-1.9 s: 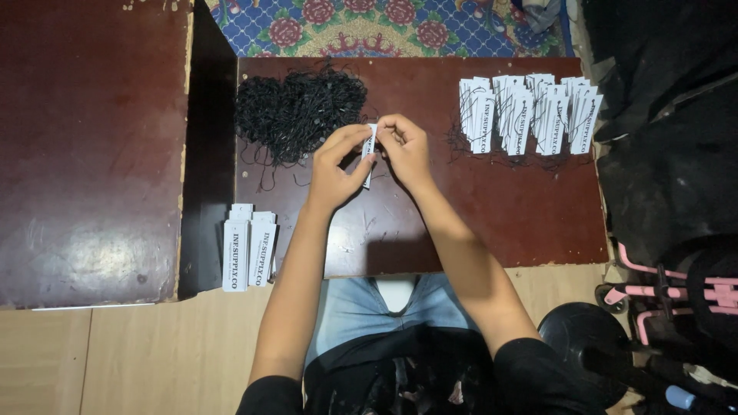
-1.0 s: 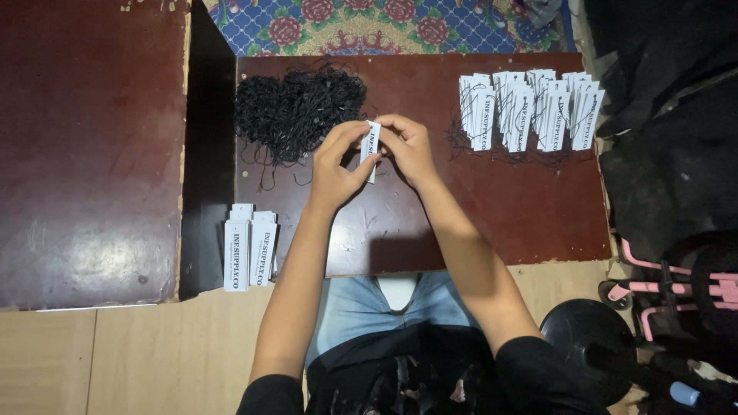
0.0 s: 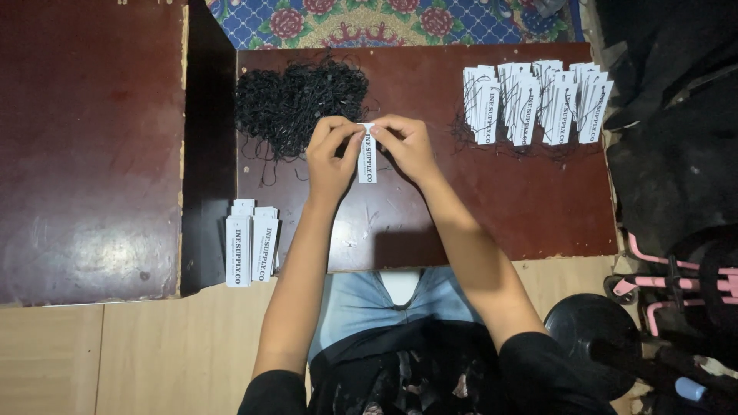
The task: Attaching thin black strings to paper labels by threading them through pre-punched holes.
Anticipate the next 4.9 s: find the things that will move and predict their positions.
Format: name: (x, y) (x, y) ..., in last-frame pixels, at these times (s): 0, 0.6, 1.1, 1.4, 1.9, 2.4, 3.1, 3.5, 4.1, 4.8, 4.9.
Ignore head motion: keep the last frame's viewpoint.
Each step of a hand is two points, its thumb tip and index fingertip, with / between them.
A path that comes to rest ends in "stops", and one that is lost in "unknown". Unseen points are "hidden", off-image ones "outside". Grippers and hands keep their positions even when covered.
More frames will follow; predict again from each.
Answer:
white printed paper label: (367, 153) (408, 110) (430, 104) (391, 132) (377, 119) (395, 111) (619, 114) (605, 114) (598, 111) (580, 116) (580, 116)
thin black string: (369, 124) (374, 138) (417, 151) (414, 152) (411, 153) (407, 155) hidden hidden hidden hidden hidden
left hand: (362, 130)/(363, 127) (350, 137)/(351, 157) (395, 162)/(370, 174) (383, 144)/(380, 145) (368, 133)/(370, 134) (370, 129)/(369, 133) (371, 130)/(367, 142) (370, 129)/(367, 141) (370, 130)/(367, 141) (362, 128)/(363, 136) (363, 127)/(364, 133)
right hand: (370, 126)/(365, 128) (429, 96)/(422, 91) (450, 88)/(447, 85) (395, 112)/(388, 109) (378, 126)/(372, 118) (403, 108)/(400, 100) (631, 118)/(627, 113) (617, 124)/(609, 114) (614, 120)/(604, 112) (383, 168)/(379, 165) (330, 192)/(327, 184)

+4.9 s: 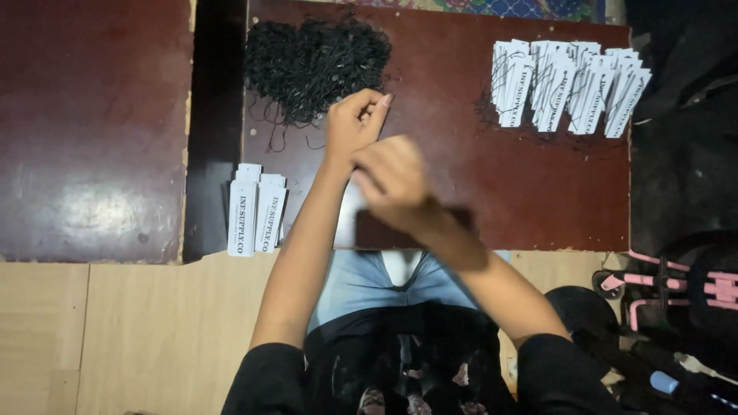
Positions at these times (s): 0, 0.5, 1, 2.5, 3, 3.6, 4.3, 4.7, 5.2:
stacked white paper labels: (255, 211) (237, 226) (237, 216) (239, 186) (242, 185) (260, 177) stops
thin black string: hidden hidden hidden hidden hidden hidden (386, 106) (412, 102) (421, 112)
left hand: (386, 98)/(386, 105) (387, 106)/(386, 112) (389, 108)/(388, 114) (385, 108)/(387, 115) (384, 106)/(385, 111) (382, 102)/(383, 109) (373, 87)/(378, 96) (401, 111)/(402, 107) (396, 107)/(385, 123)
right hand: (347, 166)/(345, 157) (249, 275)/(230, 178) (254, 252)/(234, 166) (245, 236)/(230, 137) (265, 220)/(229, 139) (249, 197)/(233, 108) (395, 112)/(394, 105) (428, 85)/(424, 90) (473, 74)/(476, 74)

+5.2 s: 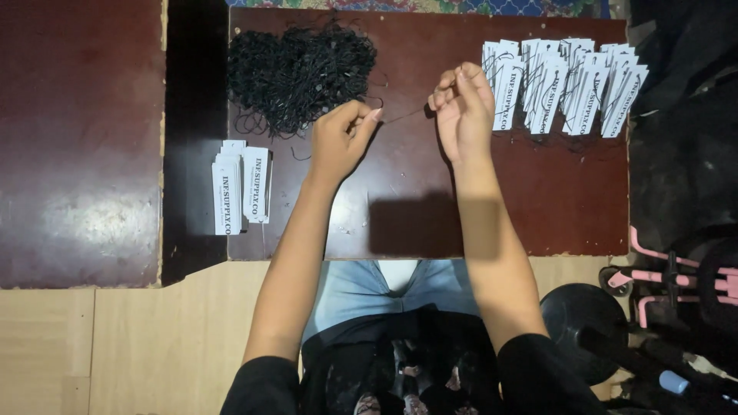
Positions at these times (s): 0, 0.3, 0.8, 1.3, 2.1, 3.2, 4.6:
white printed paper label: (255, 182) (255, 182) (255, 182) (255, 182) (255, 182) (256, 189) (391, 148)
thin black string: (404, 116) (412, 122) (464, 86) (422, 95) (417, 97) (416, 98) (414, 103)
left hand: (377, 113)/(367, 129) (385, 124)/(362, 141) (388, 131)/(384, 136) (349, 130)/(347, 130) (227, 156)/(238, 148) (246, 152)/(263, 155) (392, 116)/(396, 114)
right hand: (456, 74)/(459, 75) (465, 84)/(472, 75) (480, 71)/(482, 65) (435, 94)/(421, 87) (430, 95)/(417, 89) stops

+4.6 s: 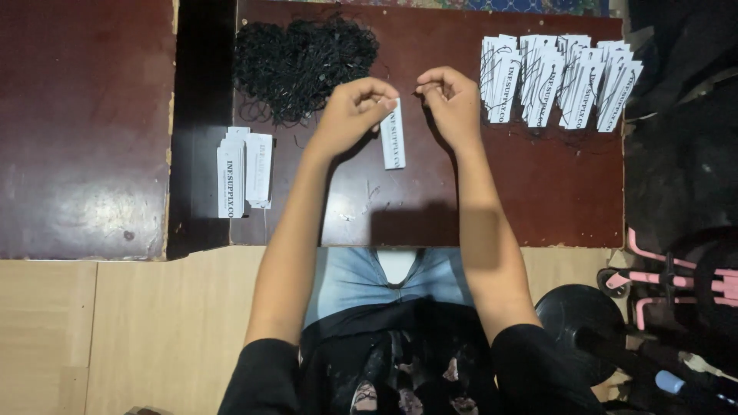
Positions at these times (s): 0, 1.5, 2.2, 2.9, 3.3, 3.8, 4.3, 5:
white printed paper label: (392, 134) (399, 127) (400, 117) (399, 121) (400, 122) (400, 125) (397, 125) (405, 120)
thin black string: (415, 92) (393, 94) hidden hidden hidden hidden hidden hidden
left hand: (394, 103)/(397, 101) (389, 100)/(385, 95) (378, 94)/(374, 90) (384, 97)/(379, 91) (385, 96)/(379, 91) (388, 98)/(381, 94) (388, 96)/(383, 94) (389, 94)/(387, 88)
right hand: (429, 89)/(418, 82) (394, 97)/(398, 94) (440, 78)/(433, 78) (468, 82)/(463, 83) (394, 94)/(392, 102) (394, 95)/(398, 103) (390, 97)/(390, 104) (398, 91)/(392, 98)

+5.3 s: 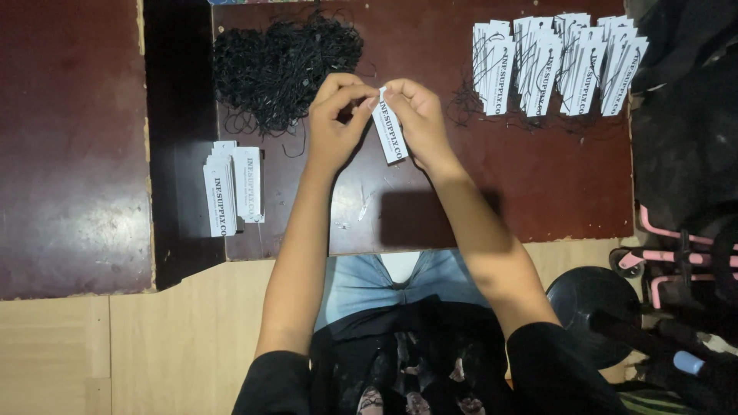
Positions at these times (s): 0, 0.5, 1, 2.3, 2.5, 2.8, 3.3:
white printed paper label: (390, 127) (392, 92) (424, 74) (396, 89) (393, 84) (433, 67) (451, 63)
thin black string: hidden (367, 97) (412, 99) (403, 111) (401, 115) (419, 115) (432, 112)
left hand: (373, 98)/(379, 94) (327, 82)/(345, 76) (346, 100)/(345, 108) (390, 109)/(389, 108) (391, 107)/(389, 106) (386, 110)/(387, 117) (389, 111)/(388, 123)
right hand: (385, 90)/(381, 102) (414, 73)/(409, 79) (454, 55)/(447, 61) (408, 82)/(405, 82) (401, 90)/(399, 81) (447, 71)/(437, 62) (465, 68)/(458, 59)

